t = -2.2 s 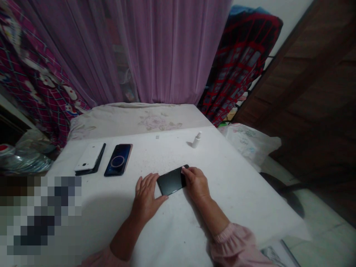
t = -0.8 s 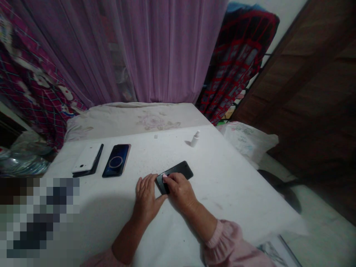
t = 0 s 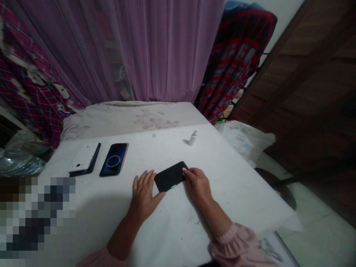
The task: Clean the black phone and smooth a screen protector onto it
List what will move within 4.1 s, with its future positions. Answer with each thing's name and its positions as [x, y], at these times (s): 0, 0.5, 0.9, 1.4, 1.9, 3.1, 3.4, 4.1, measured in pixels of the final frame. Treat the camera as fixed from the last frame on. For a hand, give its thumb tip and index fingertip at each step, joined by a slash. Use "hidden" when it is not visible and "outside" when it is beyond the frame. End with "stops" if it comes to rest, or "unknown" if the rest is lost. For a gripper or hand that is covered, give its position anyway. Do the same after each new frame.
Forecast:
black phone: [171, 177] [172, 177] [172, 176] [172, 176] [171, 176] [171, 179] [172, 180] [166, 184]
small pink and white wipe: [184, 171] [180, 177] [174, 182] [181, 176] [181, 171] [183, 166] [183, 174] [177, 186]
left hand: [160, 190]/[156, 174] [161, 189]/[157, 174] [160, 189]/[156, 174] [161, 189]/[156, 173] [161, 189]/[156, 173] [159, 190]/[157, 173] [159, 191]/[157, 173] [160, 180]/[158, 172]
right hand: [185, 174]/[180, 172] [183, 180]/[177, 177] [177, 185]/[172, 183] [184, 179]/[178, 177] [182, 175]/[177, 174] [185, 168]/[180, 168] [186, 175]/[181, 175] [181, 187]/[175, 189]

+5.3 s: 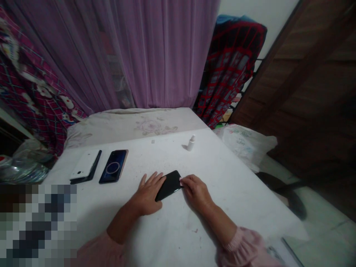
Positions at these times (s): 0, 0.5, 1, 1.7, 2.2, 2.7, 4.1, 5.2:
small pink and white wipe: [181, 180] [174, 169] [178, 175] [175, 171] [177, 177] [177, 182] [171, 191] [177, 177]
left hand: [156, 201]/[165, 178] [164, 195]/[159, 177] [164, 195]/[160, 178] [164, 196]/[160, 177] [164, 196]/[161, 178] [164, 197]/[162, 178] [157, 201]/[157, 181] [157, 200]/[156, 181]
right hand: [184, 183]/[179, 183] [177, 171]/[173, 173] [181, 176]/[176, 177] [177, 172]/[173, 173] [178, 177]/[174, 178] [179, 184]/[174, 184] [172, 191]/[168, 192] [179, 178]/[175, 177]

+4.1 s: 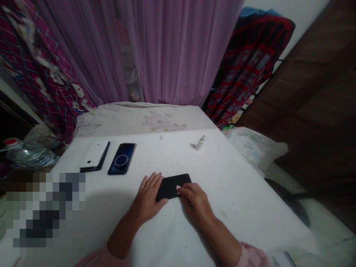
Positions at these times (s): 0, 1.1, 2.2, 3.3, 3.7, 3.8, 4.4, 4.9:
small pink and white wipe: [178, 188] [184, 175] [190, 179] [184, 170] [165, 175] [168, 175] [193, 186] [170, 193]
right hand: [180, 189]/[175, 189] [186, 177]/[182, 175] [191, 179]/[188, 178] [187, 171]/[184, 171] [170, 174]/[167, 176] [172, 174]/[169, 175] [194, 187]/[192, 186] [172, 196]/[170, 196]

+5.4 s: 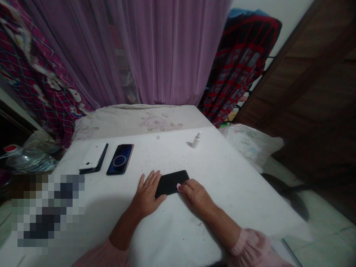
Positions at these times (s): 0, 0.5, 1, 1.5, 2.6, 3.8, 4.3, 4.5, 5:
small pink and white wipe: [179, 186] [192, 183] [181, 167] [170, 171] [167, 192] [169, 170] [165, 181] [182, 180] [172, 184]
right hand: [180, 189]/[178, 190] [194, 184]/[192, 184] [182, 168]/[181, 167] [173, 172]/[170, 172] [169, 193]/[167, 195] [172, 171]/[170, 171] [168, 183]/[164, 185] [183, 182]/[180, 181] [174, 187]/[171, 184]

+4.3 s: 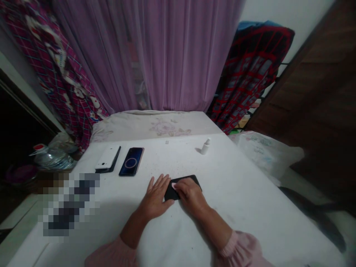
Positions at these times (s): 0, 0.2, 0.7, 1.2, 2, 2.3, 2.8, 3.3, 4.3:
small pink and white wipe: [174, 185] [191, 186] [181, 189] [181, 188] [181, 189] [181, 189] [180, 189] [181, 189] [200, 179]
smartphone with white cable: [73, 203] [73, 203] [73, 203] [80, 197] [56, 203] [60, 210] [85, 193] [67, 210] [75, 204]
left hand: [170, 200]/[172, 180] [173, 201]/[173, 179] [171, 202]/[169, 180] [86, 200]/[67, 196] [48, 197]/[66, 196] [46, 207]/[69, 196] [85, 198]/[82, 190] [49, 207]/[78, 192] [158, 199]/[151, 181]
right hand: [177, 187]/[172, 189] [192, 188]/[188, 187] [183, 192]/[180, 189] [184, 192]/[181, 189] [184, 194]/[180, 189] [184, 194]/[181, 188] [184, 193]/[180, 189] [184, 195]/[181, 189] [206, 177]/[204, 176]

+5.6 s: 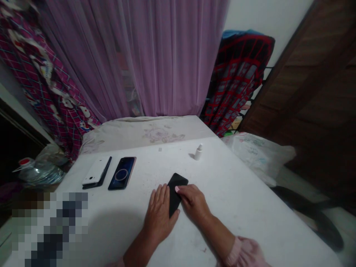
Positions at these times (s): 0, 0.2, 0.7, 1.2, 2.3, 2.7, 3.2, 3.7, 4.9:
small pink and white wipe: [177, 189] [183, 176] [184, 177] [185, 179] [179, 180] [181, 181] [182, 183] [182, 185] [193, 184]
left hand: [176, 210]/[170, 187] [176, 211]/[172, 187] [170, 206]/[168, 185] [170, 205]/[169, 184] [161, 204]/[161, 187] [160, 200]/[161, 187] [158, 200]/[162, 194] [160, 200]/[162, 198] [160, 198]/[160, 196]
right hand: [182, 192]/[175, 190] [186, 179]/[181, 177] [188, 179]/[183, 176] [188, 181]/[183, 179] [182, 183]/[176, 181] [184, 189]/[178, 185] [163, 199]/[159, 191] [183, 194]/[177, 187] [192, 185]/[188, 183]

